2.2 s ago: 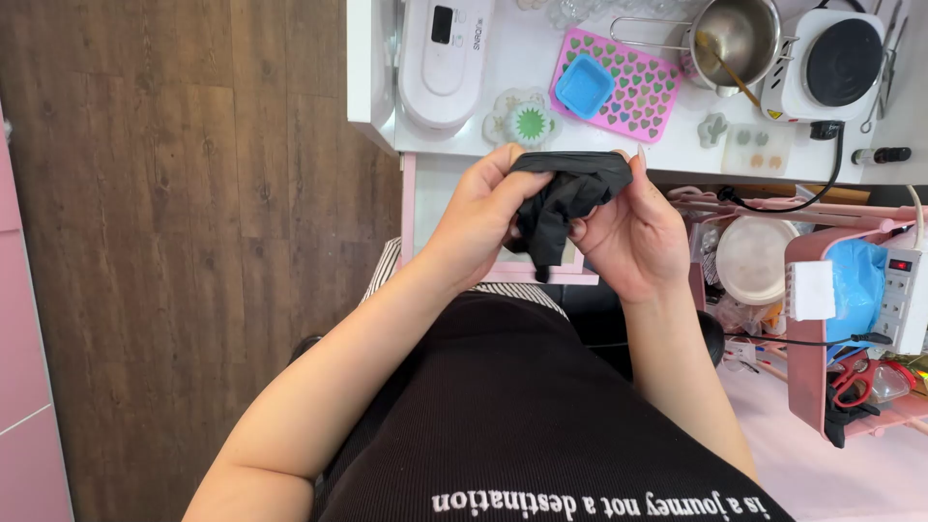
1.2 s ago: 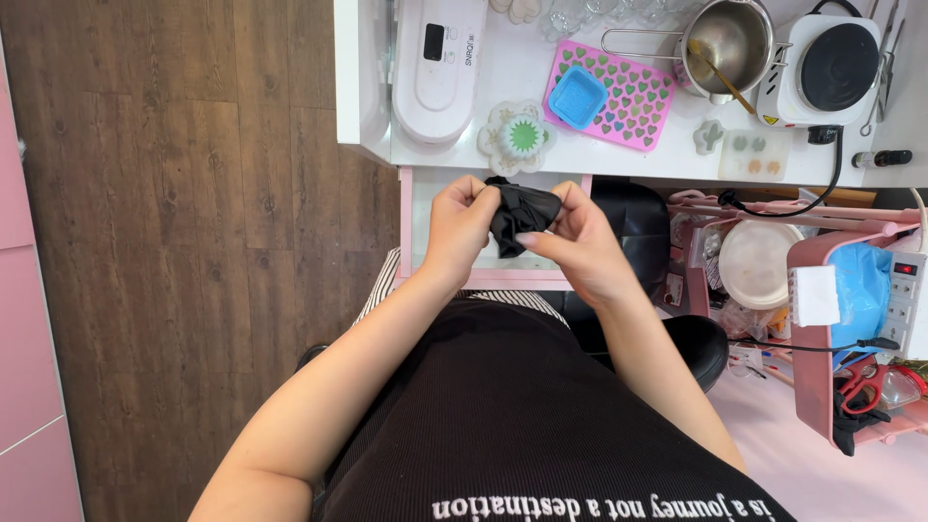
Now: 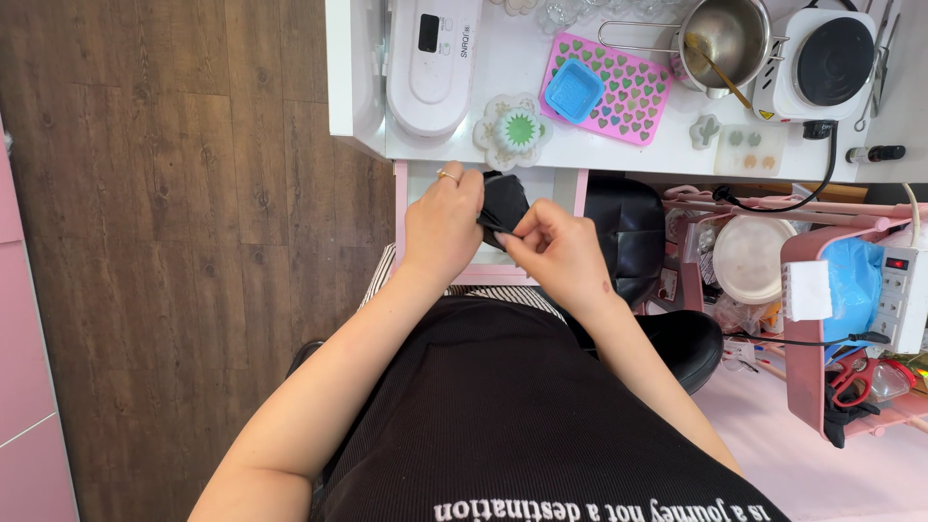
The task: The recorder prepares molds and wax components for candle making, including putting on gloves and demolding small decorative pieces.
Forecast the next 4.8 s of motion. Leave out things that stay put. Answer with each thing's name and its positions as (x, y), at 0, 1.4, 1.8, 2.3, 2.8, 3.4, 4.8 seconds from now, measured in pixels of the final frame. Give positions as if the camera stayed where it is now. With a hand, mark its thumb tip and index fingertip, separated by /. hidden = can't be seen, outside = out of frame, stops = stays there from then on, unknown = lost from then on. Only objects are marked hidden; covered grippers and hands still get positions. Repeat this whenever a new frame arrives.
black disposable glove: (502, 203) (515, 210) (544, 189) (534, 264) (536, 255) (551, 178) (522, 289)
left hand: (466, 213)/(469, 201) (513, 244)/(505, 209) (521, 212)/(512, 209) (558, 231)/(509, 145) (568, 216)/(555, 196) (512, 151)/(502, 134) (569, 284)/(558, 176)
right hand: (502, 241)/(524, 241) (552, 231)/(547, 218) (522, 246)/(616, 122) (537, 155)/(524, 128) (552, 118)/(528, 104) (598, 129)/(577, 77) (538, 186)/(531, 175)

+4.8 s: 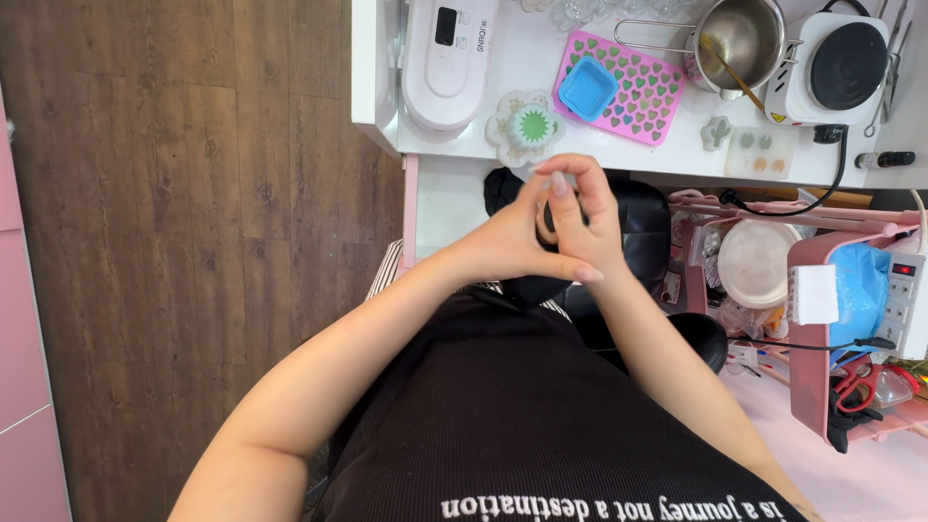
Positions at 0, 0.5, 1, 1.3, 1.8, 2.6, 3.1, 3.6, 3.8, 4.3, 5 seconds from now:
black disposable glove: (536, 284) (536, 266) (544, 199) (500, 204) (416, 228) (384, 251) (477, 255) (539, 271) (526, 269) (529, 262) (542, 248)
left hand: (585, 279)/(574, 171) (593, 239)/(574, 212) (564, 204)/(532, 192) (496, 207)/(478, 208) (452, 266)/(447, 246) (462, 284)/(460, 273) (422, 236)/(419, 225) (480, 231)/(462, 232) (472, 222)/(462, 220) (468, 217)/(445, 219) (500, 195)/(488, 196)
right hand: (555, 181)/(547, 170) (589, 139)/(566, 128) (564, 196)/(551, 160) (530, 216)/(533, 177) (480, 214)/(458, 208) (366, 222)/(328, 227) (444, 224)/(432, 212) (509, 239)/(500, 235) (497, 239)/(484, 244) (479, 243)/(459, 224) (511, 215)/(492, 202)

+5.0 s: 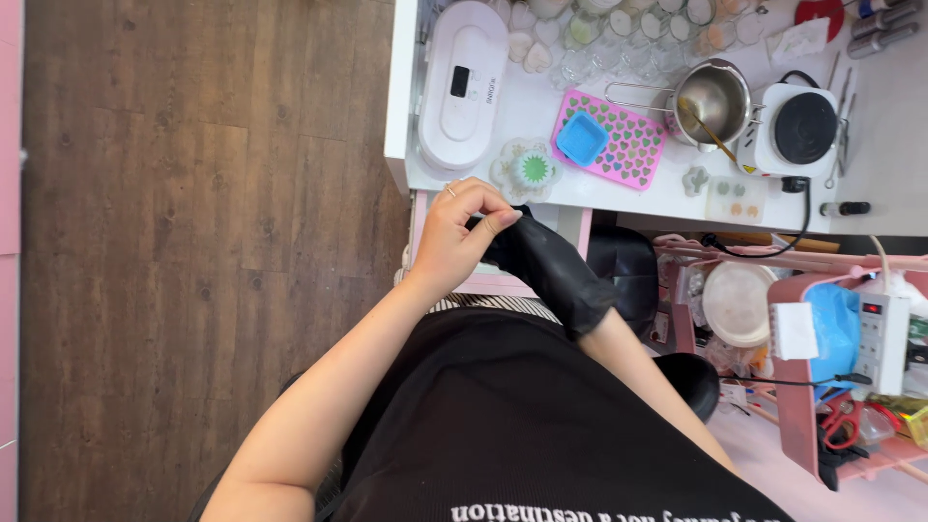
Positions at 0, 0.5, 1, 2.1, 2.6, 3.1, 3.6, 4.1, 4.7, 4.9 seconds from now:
black disposable glove: (548, 267) (531, 197) (558, 206) (640, 264) (649, 231) (622, 265) (593, 306) (570, 283) (556, 231) (569, 220)
black disposable glove: (512, 223) (512, 223) (512, 223) (512, 223) (512, 223) (512, 223) (522, 236) (525, 227) (498, 204) (505, 188)
left hand: (513, 215)/(502, 216) (579, 287)/(553, 273) (615, 319)/(607, 308) (617, 318)/(595, 321) (610, 334)/(583, 335) (598, 334)/(583, 339) (496, 202)/(482, 190) (514, 244)/(509, 245) (471, 206)/(472, 196) (477, 203)/(479, 189)
right hand: (517, 239)/(499, 228) (540, 149)/(490, 105) (589, 128)/(524, 119) (676, 222)/(665, 185) (713, 189)/(685, 141) (666, 231)/(656, 199) (596, 260)/(578, 243) (543, 243)/(546, 231) (516, 190)/(515, 200) (531, 187)/(533, 191)

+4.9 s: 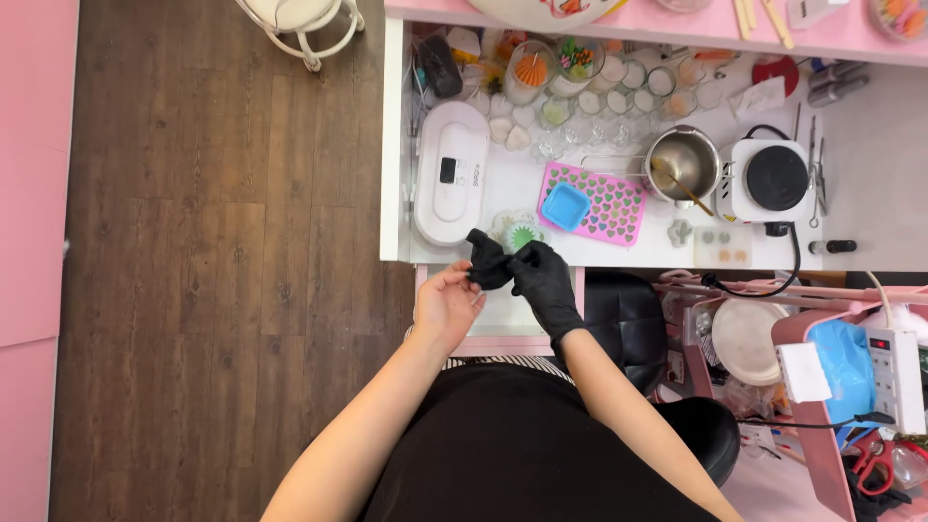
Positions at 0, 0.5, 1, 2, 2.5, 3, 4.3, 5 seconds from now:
black disposable glove: (548, 286) (551, 306) (568, 307) (582, 325) (596, 336) (614, 321) (665, 335) (643, 355)
black disposable glove: (487, 261) (488, 269) (519, 268) (511, 296) (521, 321) (529, 332) (553, 277) (514, 285)
left hand: (462, 277)/(464, 264) (480, 268)/(470, 254) (500, 267)/(514, 257) (485, 285)/(489, 273) (513, 303)/(508, 300) (503, 366)/(493, 335) (522, 274)/(521, 262) (481, 224)/(491, 235)
right hand: (511, 258)/(513, 261) (507, 287)/(517, 272) (547, 262)/(538, 256) (551, 282)/(531, 277) (551, 295)/(541, 299) (550, 329)/(544, 319) (601, 311)/(603, 298) (564, 352)/(556, 334)

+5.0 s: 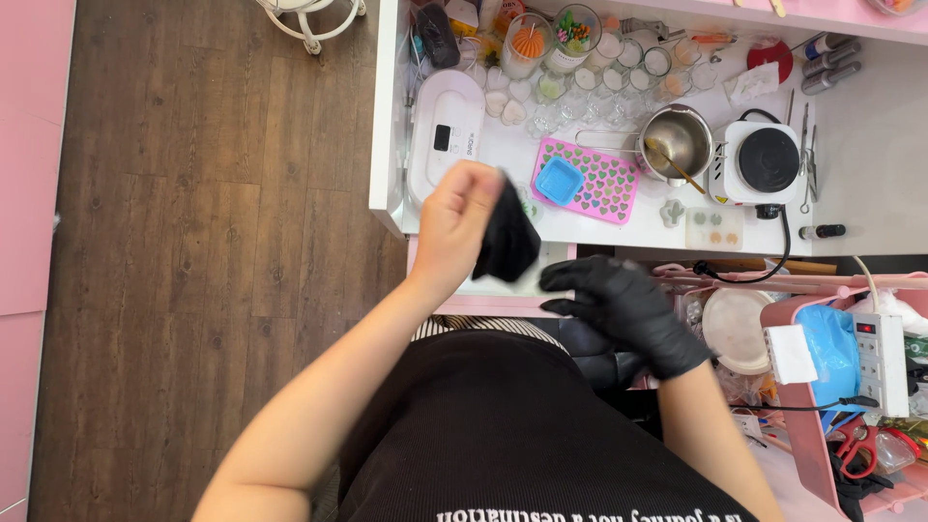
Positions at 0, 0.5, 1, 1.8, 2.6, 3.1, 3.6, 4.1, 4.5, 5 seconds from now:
black disposable glove: (632, 307) (654, 281) (634, 281) (574, 237) (599, 179) (646, 157) (651, 162) (632, 203) (653, 238) (652, 236)
black disposable glove: (506, 236) (520, 276) (512, 291) (528, 210) (541, 254) (572, 209) (558, 221) (545, 237) (582, 202) (532, 232)
left hand: (474, 166)/(485, 180) (517, 252)/(509, 246) (496, 287)/(476, 272) (523, 231)/(505, 219) (583, 213)/(586, 190) (584, 168)/(598, 159) (602, 210)/(596, 197) (575, 243)/(575, 228) (572, 224)/(576, 189) (513, 246)/(506, 233)
right hand: (554, 307)/(546, 287) (578, 284)/(561, 263) (568, 301)/(549, 271) (501, 270)/(547, 127) (541, 128)/(528, 88) (595, 90)/(585, 57) (605, 80)/(588, 40) (600, 120)/(589, 88) (598, 173)/(588, 149) (572, 206)/(569, 178)

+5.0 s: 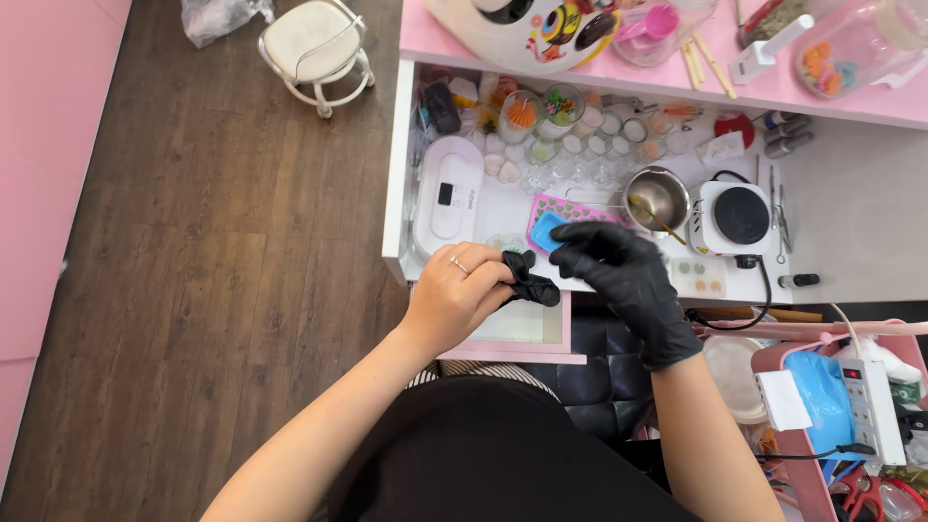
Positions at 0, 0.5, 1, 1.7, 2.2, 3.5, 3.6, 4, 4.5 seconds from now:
black disposable glove: (632, 284) (586, 311) (589, 311) (553, 330) (503, 329) (504, 363) (502, 369) (511, 381) (530, 405)
black disposable glove: (528, 280) (492, 294) (509, 296) (483, 287) (474, 294) (437, 303) (431, 308) (439, 297) (484, 290)
left hand: (511, 293)/(505, 280) (477, 303)/(482, 288) (497, 306)/(512, 289) (481, 304)/(475, 312) (480, 356)/(476, 358) (454, 307)/(453, 290) (444, 302)/(449, 298) (426, 283)/(406, 268) (434, 232)/(498, 203)
right hand: (562, 258)/(558, 234) (523, 284)/(524, 286) (529, 290)/(529, 291) (499, 311)/(502, 300) (463, 306)/(467, 300) (463, 353)/(461, 342) (460, 359)/(459, 349) (467, 363)/(466, 355) (481, 399)/(476, 381)

